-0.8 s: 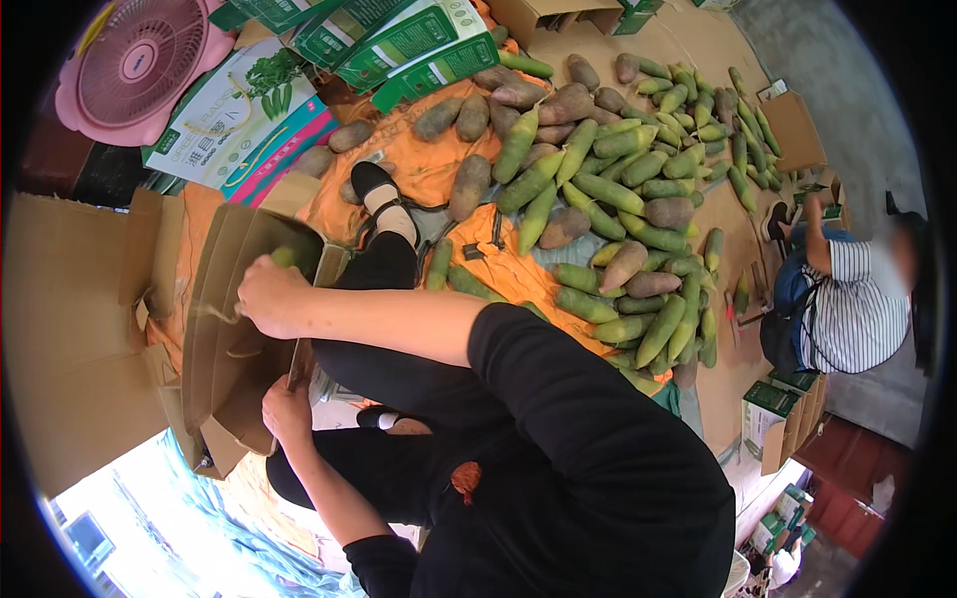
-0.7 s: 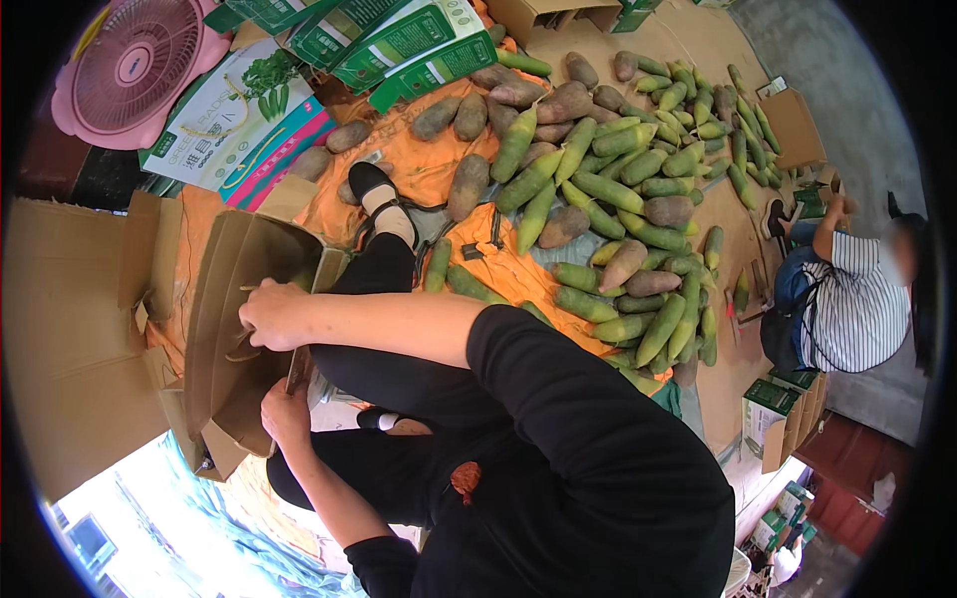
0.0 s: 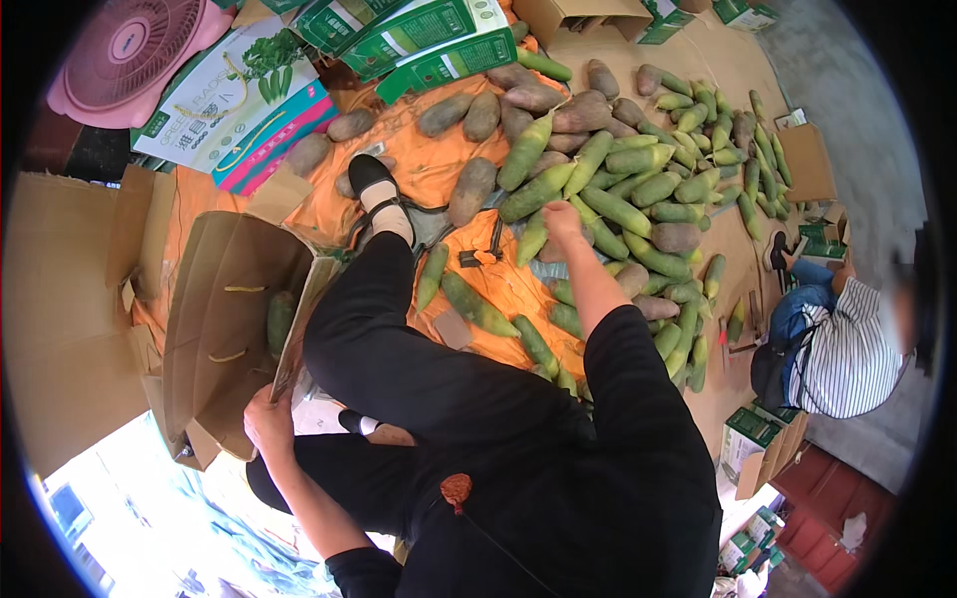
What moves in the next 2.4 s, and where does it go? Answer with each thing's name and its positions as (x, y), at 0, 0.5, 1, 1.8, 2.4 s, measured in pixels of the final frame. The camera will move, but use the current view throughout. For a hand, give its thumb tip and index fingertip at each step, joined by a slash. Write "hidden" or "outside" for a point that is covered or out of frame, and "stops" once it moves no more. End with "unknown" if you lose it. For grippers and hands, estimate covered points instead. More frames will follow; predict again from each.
long green radish: (535, 193) (535, 193) (531, 199) (522, 221) (273, 272)
right hand: (548, 209)/(551, 206) (554, 180)/(575, 163) (553, 178)/(573, 167) (542, 209)/(560, 198) (345, 243)/(351, 179)

